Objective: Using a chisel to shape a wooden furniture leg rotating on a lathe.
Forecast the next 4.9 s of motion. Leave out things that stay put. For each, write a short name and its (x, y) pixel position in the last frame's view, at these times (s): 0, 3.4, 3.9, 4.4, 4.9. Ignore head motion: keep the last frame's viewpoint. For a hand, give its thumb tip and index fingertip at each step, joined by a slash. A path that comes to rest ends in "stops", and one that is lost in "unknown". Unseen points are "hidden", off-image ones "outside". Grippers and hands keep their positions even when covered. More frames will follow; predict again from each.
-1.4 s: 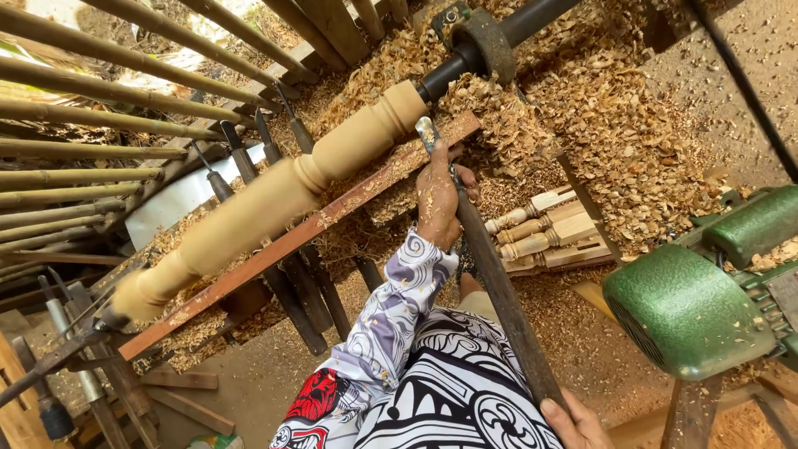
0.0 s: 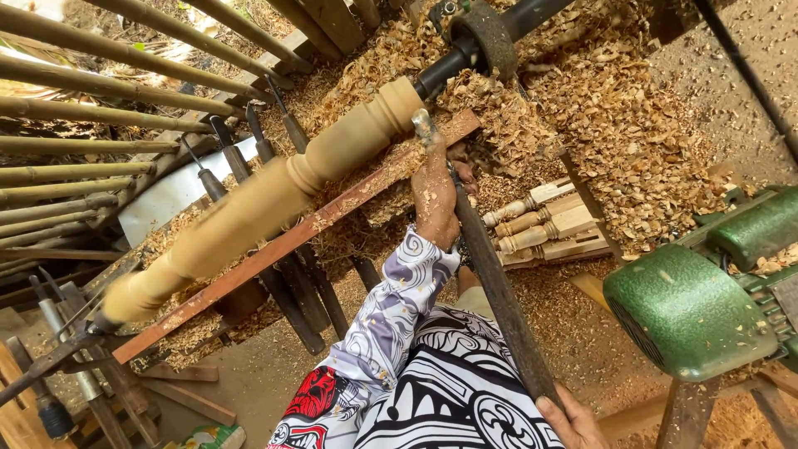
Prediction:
long-handled woodturning chisel: (491, 273) (497, 263) (478, 281) (475, 278) (470, 279)
left hand: (437, 137)/(455, 160) (416, 140)/(452, 152) stops

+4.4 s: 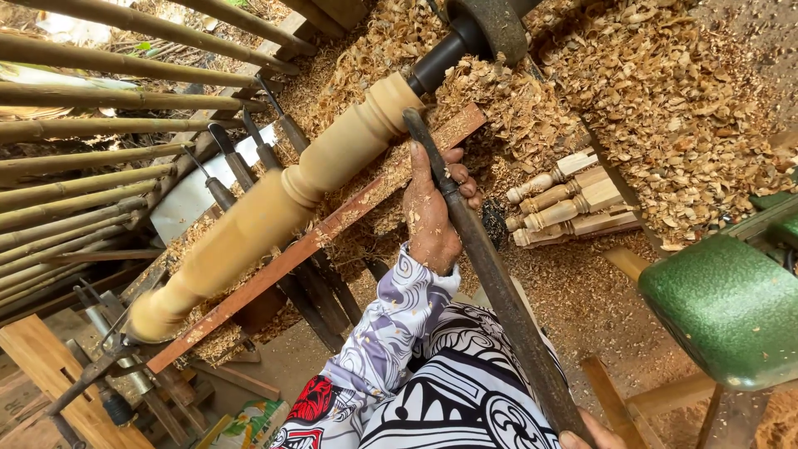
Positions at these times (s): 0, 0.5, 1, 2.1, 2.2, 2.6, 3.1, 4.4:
long-handled woodturning chisel: (495, 278) (490, 280) (488, 280) (489, 278) (495, 281) (522, 254) (535, 259) (535, 249)
left hand: (411, 149)/(458, 156) (410, 147)/(458, 156) (412, 145)/(461, 156) (412, 136)/(462, 151) (414, 135)/(465, 150) (445, 144)/(473, 147) (428, 137)/(474, 150) (426, 135)/(476, 142)
right hand: (566, 426)/(562, 403) (553, 429)/(552, 413) (544, 431)/(544, 413) (546, 429)/(543, 406) (548, 427)/(544, 401) (583, 371)/(584, 353) (616, 353)/(602, 372) (614, 349)/(610, 370)

